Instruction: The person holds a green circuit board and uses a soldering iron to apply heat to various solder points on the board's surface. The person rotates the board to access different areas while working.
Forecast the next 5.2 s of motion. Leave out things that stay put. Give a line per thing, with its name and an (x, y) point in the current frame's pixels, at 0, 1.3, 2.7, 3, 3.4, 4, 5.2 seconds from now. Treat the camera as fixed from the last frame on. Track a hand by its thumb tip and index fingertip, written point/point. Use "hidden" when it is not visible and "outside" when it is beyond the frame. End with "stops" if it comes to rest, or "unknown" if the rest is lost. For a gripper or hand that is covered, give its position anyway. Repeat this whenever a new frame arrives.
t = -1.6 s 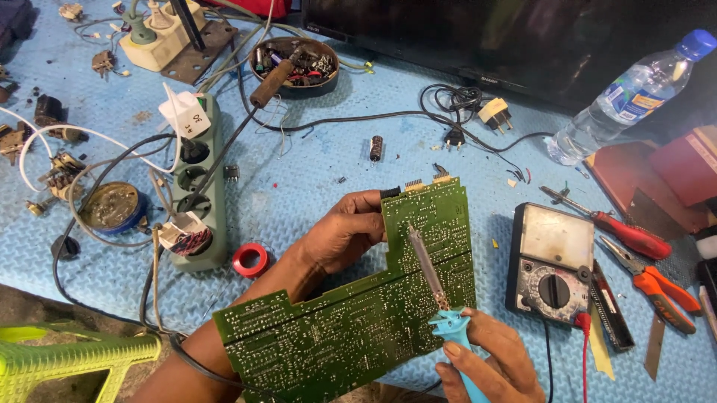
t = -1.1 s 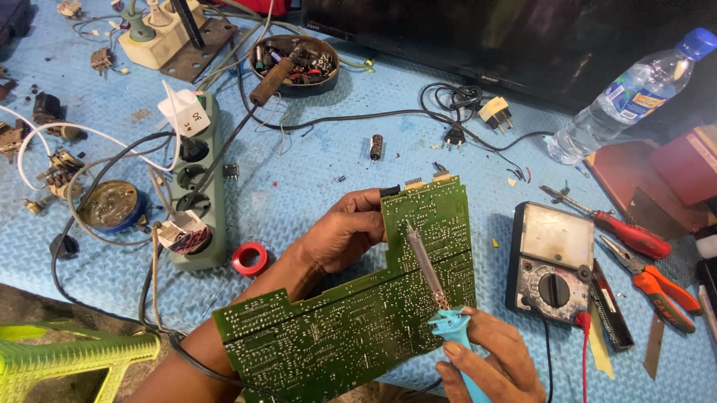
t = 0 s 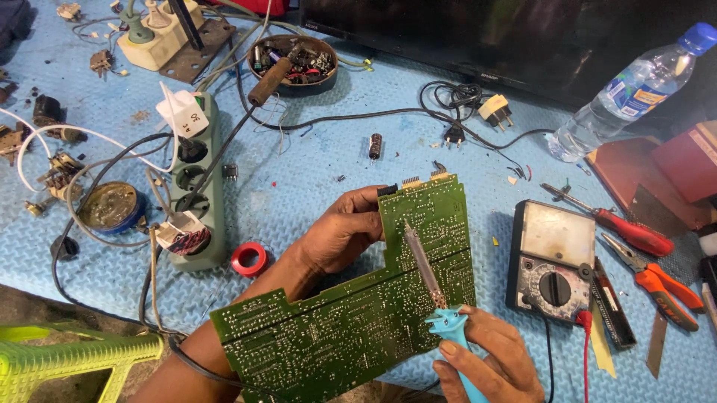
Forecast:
green circuit board: (363, 310) (356, 300) (422, 326) (408, 335) (403, 333) (398, 331) (394, 310)
blue-handled soldering iron: (446, 321) (461, 309) (563, 291) (559, 295) (559, 292) (556, 295) (531, 239)
left hand: (385, 234)/(398, 212) (375, 202)/(386, 201) (407, 268)/(428, 250) (370, 237)/(379, 237) (345, 218)/(376, 213) (334, 207)/(339, 208) (438, 243)/(440, 245)
right hand: (441, 359)/(444, 341) (448, 348)/(463, 329) (467, 324)/(550, 319) (462, 326)/(546, 321) (461, 326)/(539, 317) (462, 326)/(538, 319) (453, 284)/(522, 254)

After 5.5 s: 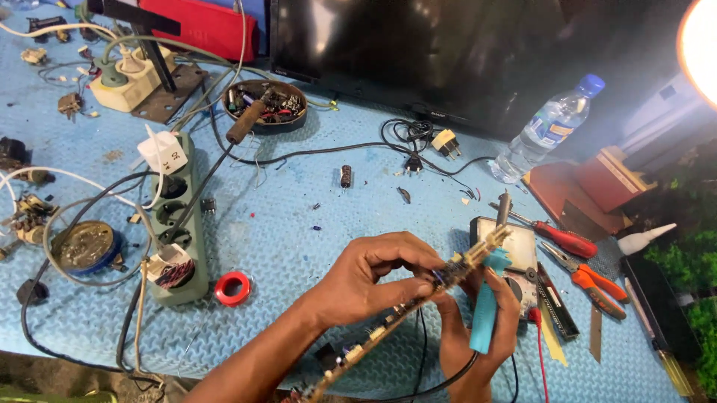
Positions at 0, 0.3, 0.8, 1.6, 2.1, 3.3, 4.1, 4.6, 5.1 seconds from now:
green circuit board: (392, 320) (394, 337) (398, 342) (369, 305) (362, 302) (357, 297) stops
blue-handled soldering iron: (495, 261) (483, 248) (483, 247) (488, 311) (469, 335) (439, 319) (445, 309) stops
left hand: (425, 284)/(437, 264) (428, 300)/(441, 277) (431, 298)/(442, 273) (399, 240)/(401, 237) (390, 229)/(399, 214) (377, 227)/(387, 211) (382, 227)/(392, 209) (377, 230)/(383, 215) (381, 227)/(389, 211)
right hand: (440, 298)/(486, 274) (500, 293)/(486, 256) (495, 292)/(481, 261) (494, 341)/(501, 316) (472, 375)/(486, 354) (447, 351)/(462, 329) (446, 336)/(461, 319) stops

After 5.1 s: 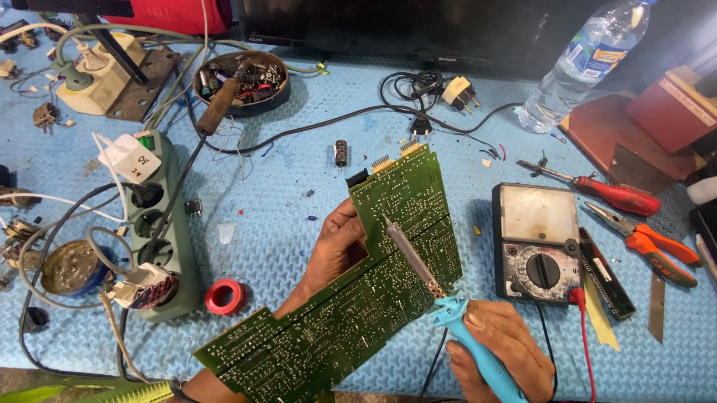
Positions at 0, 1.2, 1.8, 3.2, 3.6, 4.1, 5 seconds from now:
left hand: (372, 216)/(382, 193) (374, 219)/(383, 195) (374, 219)/(385, 196) (372, 218)/(380, 210) (378, 222)/(382, 205) (372, 220)/(382, 195) (375, 222)/(384, 197)
right hand: (452, 346)/(469, 324) (444, 342)/(456, 332) (440, 343)/(451, 336) (435, 347)/(449, 339) stops

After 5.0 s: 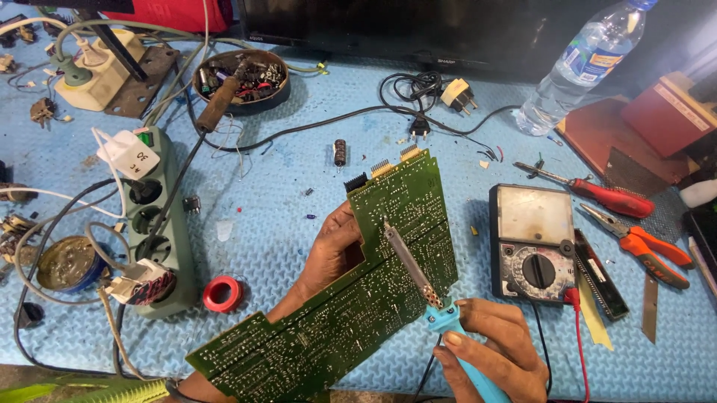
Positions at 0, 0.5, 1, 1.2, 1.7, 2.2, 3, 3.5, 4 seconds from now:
blue-handled soldering iron: (444, 317) (442, 317) (442, 315) (451, 317) (442, 317) (443, 319) (447, 318) (458, 314) (487, 308)
left hand: (374, 220)/(383, 196) (374, 221)/(382, 195) (372, 220)/(378, 197) (374, 219)/(380, 195) (372, 219)/(379, 206) (370, 220)/(379, 197) (343, 197)/(347, 196) (365, 210)/(371, 194) (389, 236)/(393, 216)
right hand: (436, 348)/(449, 336) (435, 346)/(449, 336) (434, 345)/(447, 335) (439, 347)/(453, 338) (435, 349)/(449, 338) (435, 349)/(451, 339) (441, 353)/(453, 338) (448, 350)/(464, 335) (464, 344)/(492, 335)

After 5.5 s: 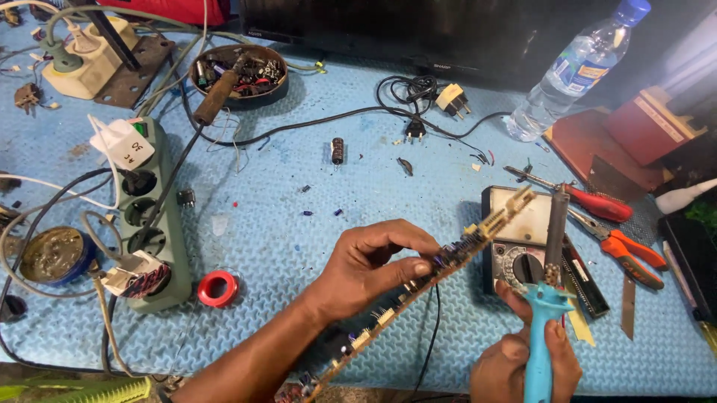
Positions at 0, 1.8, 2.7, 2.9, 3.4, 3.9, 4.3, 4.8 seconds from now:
green circuit board: (403, 305) (383, 293) (361, 293) stops
blue-handled soldering iron: (548, 300) (526, 323) (467, 320) (463, 318) stops
left hand: (425, 267)/(432, 251) (419, 226)/(423, 226) (394, 212)/(396, 212) (394, 211)/(397, 211) (394, 210)/(405, 204) (393, 208)/(404, 207) (396, 209)/(398, 212) (398, 210)/(404, 193)
right hand: (516, 335)/(548, 320) (522, 350)/(491, 324) (467, 354)/(489, 333) (464, 352)/(484, 333) (466, 355)/(481, 335) stops

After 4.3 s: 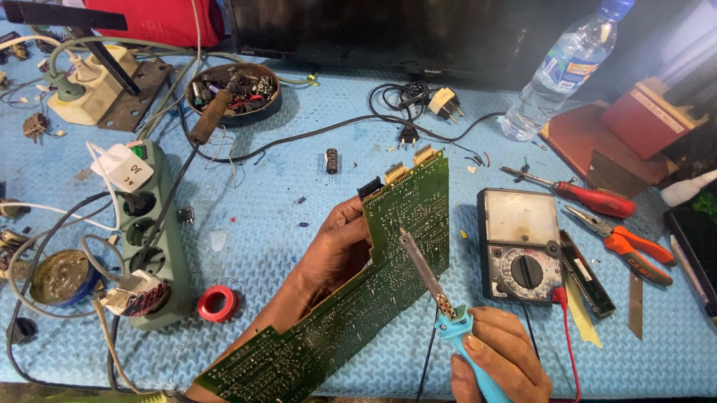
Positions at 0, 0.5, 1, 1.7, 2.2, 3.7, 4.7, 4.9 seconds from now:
left hand: (383, 218)/(387, 220) (385, 218)/(393, 201) (384, 222)/(389, 219) (385, 218)/(389, 221) (389, 217)/(387, 224) (387, 217)/(388, 208) (386, 211)/(393, 202) (386, 212)/(393, 199)

